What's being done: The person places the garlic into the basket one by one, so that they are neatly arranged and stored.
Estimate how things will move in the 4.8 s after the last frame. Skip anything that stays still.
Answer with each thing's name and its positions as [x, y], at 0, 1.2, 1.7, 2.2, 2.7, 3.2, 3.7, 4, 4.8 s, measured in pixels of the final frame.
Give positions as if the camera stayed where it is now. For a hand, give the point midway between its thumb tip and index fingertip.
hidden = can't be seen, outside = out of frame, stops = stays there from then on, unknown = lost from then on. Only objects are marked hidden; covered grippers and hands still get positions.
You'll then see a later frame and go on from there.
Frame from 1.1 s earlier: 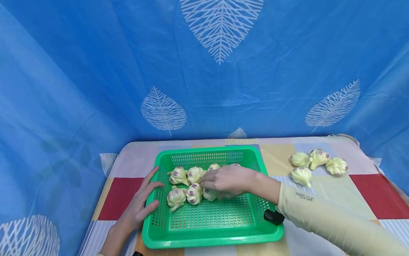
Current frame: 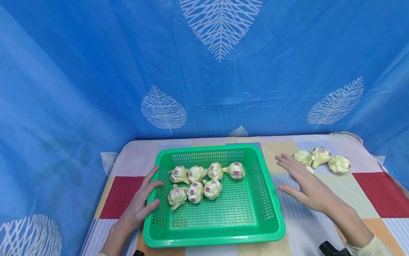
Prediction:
garlic bulb: [339, 164] [339, 164] [339, 164] [340, 162] [341, 161] [349, 167] [354, 159] [345, 152] [285, 163]
right hand: [279, 174] [349, 185] [348, 174] [346, 161] [341, 160] [348, 165] [356, 157] [345, 151] [287, 165]

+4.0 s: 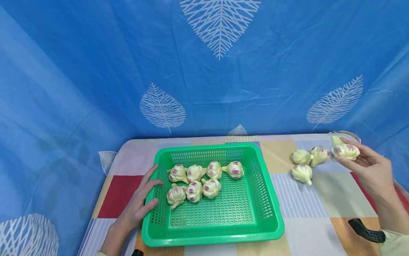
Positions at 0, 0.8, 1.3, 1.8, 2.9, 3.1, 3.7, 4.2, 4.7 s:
garlic bulb: [344, 151] [285, 161] [257, 172] [240, 178] [232, 193] [232, 193] [233, 187] stops
right hand: [345, 150] [286, 164] [254, 174] [237, 182] [230, 191] [229, 191] [234, 188] [257, 176] [292, 175]

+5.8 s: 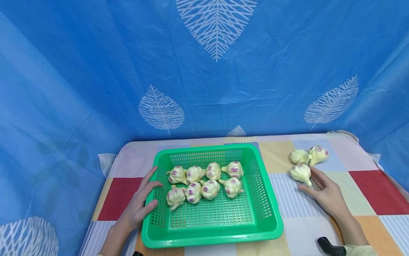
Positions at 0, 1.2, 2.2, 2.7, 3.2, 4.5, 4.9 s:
garlic bulb: [300, 173] [305, 170] [259, 172] [213, 188] [194, 207] [174, 223] [180, 221]
right hand: [307, 176] [310, 170] [262, 171] [215, 189] [194, 210] [173, 224] [181, 221]

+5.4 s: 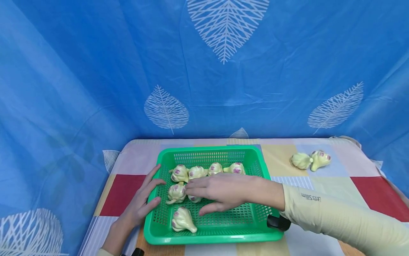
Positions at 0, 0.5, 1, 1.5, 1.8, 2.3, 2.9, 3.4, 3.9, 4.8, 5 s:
garlic bulb: [320, 159] [320, 159] [320, 159] [320, 159] [320, 159] [320, 159] [321, 158] [332, 160] [320, 146] [256, 164] [243, 173]
right hand: [193, 204] [218, 189] [259, 172] [310, 178] [331, 177] [330, 163] [321, 157] [332, 159] [320, 147] [255, 165] [242, 177]

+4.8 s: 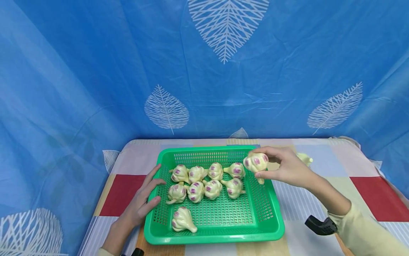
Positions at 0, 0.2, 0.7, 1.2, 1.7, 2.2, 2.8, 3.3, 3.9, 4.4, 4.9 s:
garlic bulb: [256, 163] [244, 172] [222, 195] [208, 219] [195, 219] [195, 217] stops
right hand: [255, 165] [242, 176] [222, 202] [212, 225] [201, 224] [196, 221] [228, 178] [277, 173] [314, 174] [311, 164] [303, 157]

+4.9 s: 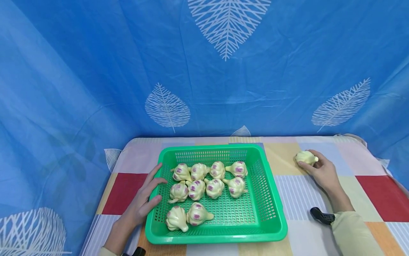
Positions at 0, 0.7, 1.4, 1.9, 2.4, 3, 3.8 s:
garlic bulb: [306, 158] [307, 159] [298, 154] [275, 161] [245, 178] [221, 199] hidden
right hand: [307, 156] [307, 158] [300, 154] [275, 161] [243, 180] [219, 202] unknown

